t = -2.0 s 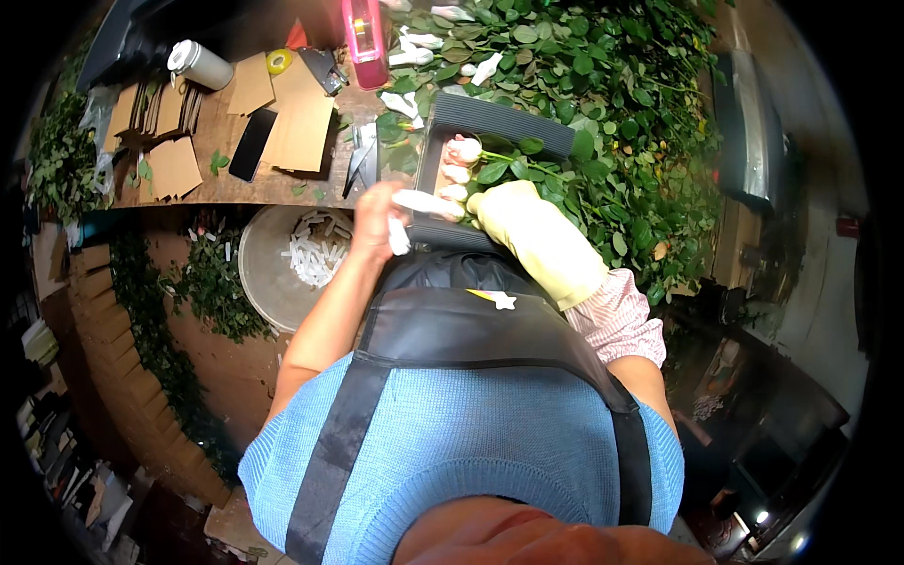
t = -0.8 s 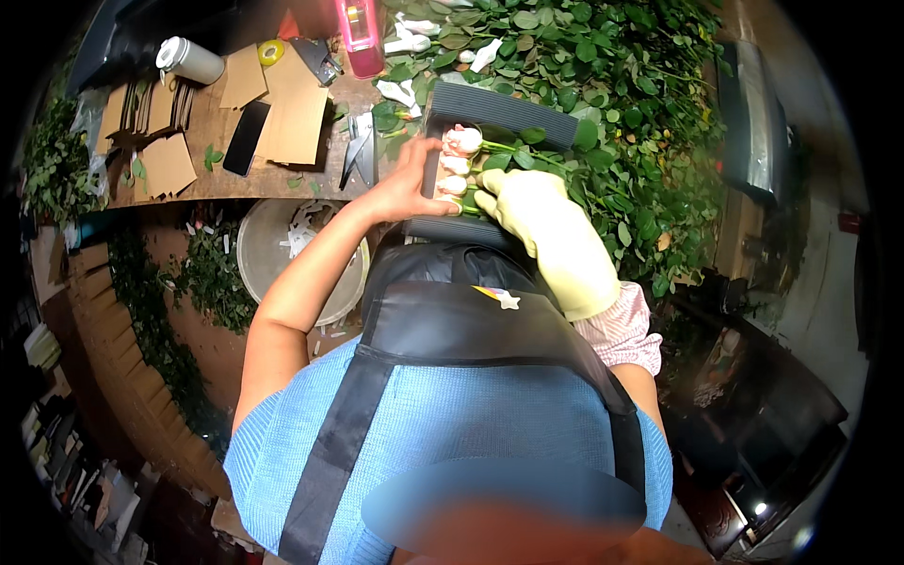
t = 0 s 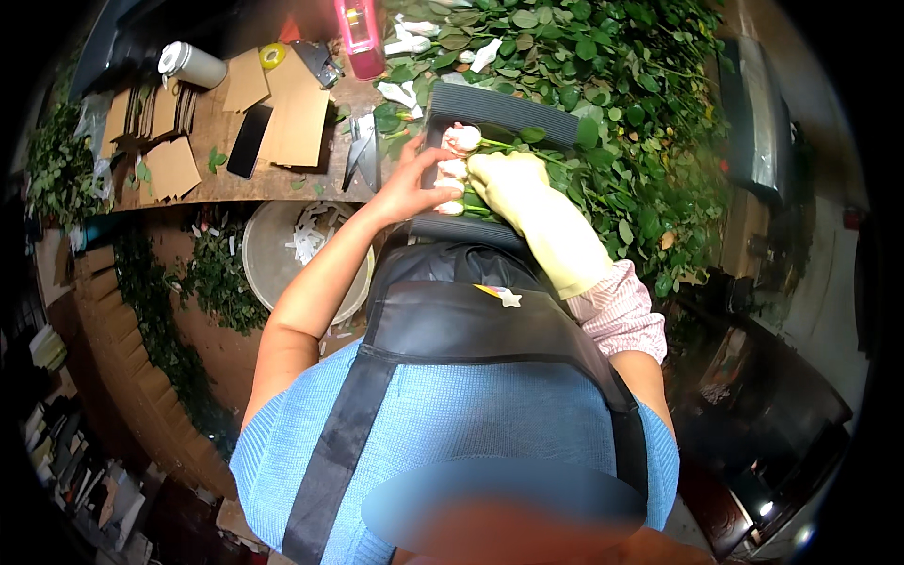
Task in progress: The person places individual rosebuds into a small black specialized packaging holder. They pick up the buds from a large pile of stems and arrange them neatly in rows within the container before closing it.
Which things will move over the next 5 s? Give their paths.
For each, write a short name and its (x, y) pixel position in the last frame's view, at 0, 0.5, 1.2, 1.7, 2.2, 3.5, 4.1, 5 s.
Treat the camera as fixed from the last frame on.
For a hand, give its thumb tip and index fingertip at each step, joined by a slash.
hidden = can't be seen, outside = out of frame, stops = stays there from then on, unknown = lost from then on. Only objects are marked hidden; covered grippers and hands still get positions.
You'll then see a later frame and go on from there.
black corrugated wrapper: (492, 155) (492, 155) (492, 155) (492, 155) (492, 155) (487, 164) (489, 175) (476, 161)
brown cardboard sheet: (298, 127) (298, 127) (298, 127) (298, 127) (346, 101) hidden (462, 138) hidden
left hand: (455, 197)/(452, 157) (456, 178)/(442, 150) (459, 163)/(445, 148) (389, 138)/(368, 118) (373, 136)/(315, 91) (445, 151)/(456, 125) (454, 197)/(476, 176) (430, 167)/(420, 175)
right hand: (476, 179)/(482, 178) (478, 159)/(488, 161) (488, 160)/(465, 138) (512, 164)/(503, 127) (488, 176)/(483, 150) (498, 218)/(504, 173) (491, 150)/(494, 138) (502, 171)/(479, 145)

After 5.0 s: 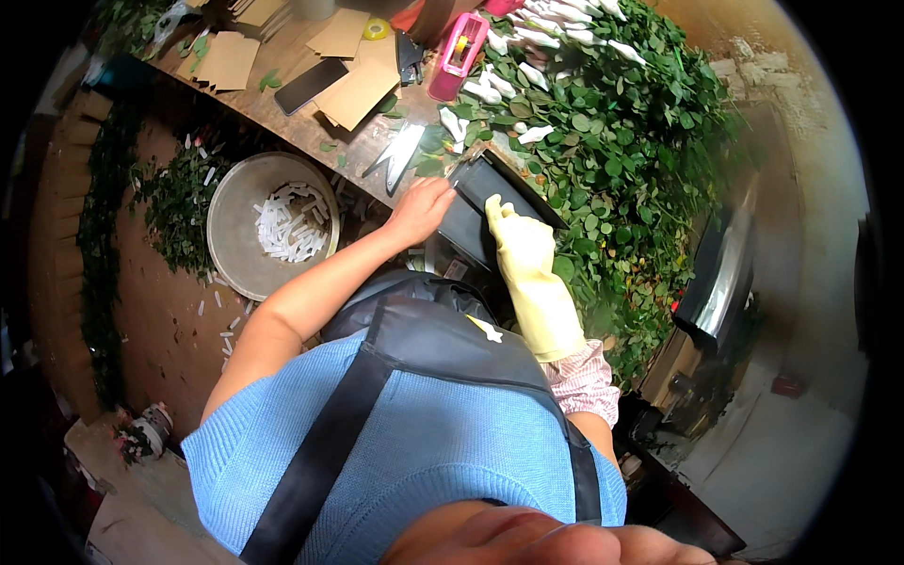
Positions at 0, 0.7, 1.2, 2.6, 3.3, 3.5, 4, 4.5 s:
black corrugated wrapper: (490, 212) (482, 214) (486, 212) (487, 214) (510, 220) (501, 225) (496, 223) (496, 219)
metal plier stapler: (397, 153) (423, 163) (446, 194) (461, 156) (519, 230) (583, 275) (522, 287) (537, 287)
left hand: (453, 196)/(439, 199) (408, 195)/(416, 162) (406, 201)/(421, 184) (451, 142)/(453, 138) (488, 265)/(509, 209) (483, 262)/(533, 214) (478, 258)/(518, 222) (478, 259)/(514, 224)
right hand: (507, 230)/(499, 201) (498, 242)/(500, 205) (503, 242)/(503, 204) (504, 248)/(506, 206) (494, 253)/(519, 222) (552, 280)/(550, 266) (513, 321)/(535, 299) (531, 312)/(543, 304)

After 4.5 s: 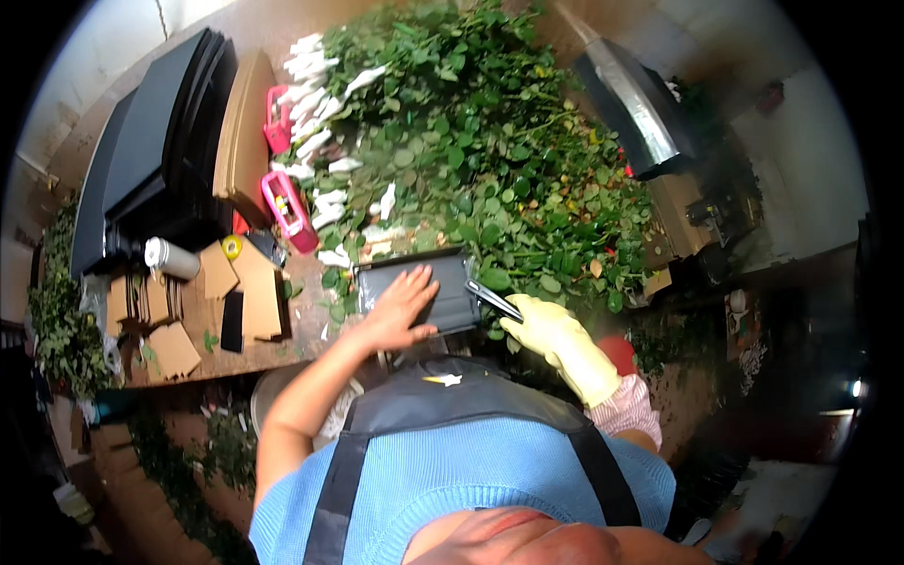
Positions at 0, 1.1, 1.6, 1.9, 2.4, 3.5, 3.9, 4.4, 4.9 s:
black corrugated wrapper: (417, 294) (423, 297) (401, 301) (402, 299) (421, 296) (414, 298) (423, 285) (435, 300) (412, 293)
metal plier stapler: (496, 301) (330, 292) (324, 303) stops
left hand: (436, 329)/(434, 280) (339, 307)/(326, 290) (299, 209)/(301, 219) (313, 240)/(314, 248) (417, 299)/(398, 314) (292, 253)/(307, 257) (340, 239)/(347, 239) (457, 248)/(456, 233) (433, 222)/(438, 201)
right hand: (507, 323)/(514, 305) (483, 271)/(478, 256) (459, 289)/(448, 267) (479, 302)/(468, 276) (468, 289)/(456, 263) (335, 297)/(346, 299) (355, 317)/(352, 329) (501, 321)/(479, 326) (494, 330)/(482, 343)

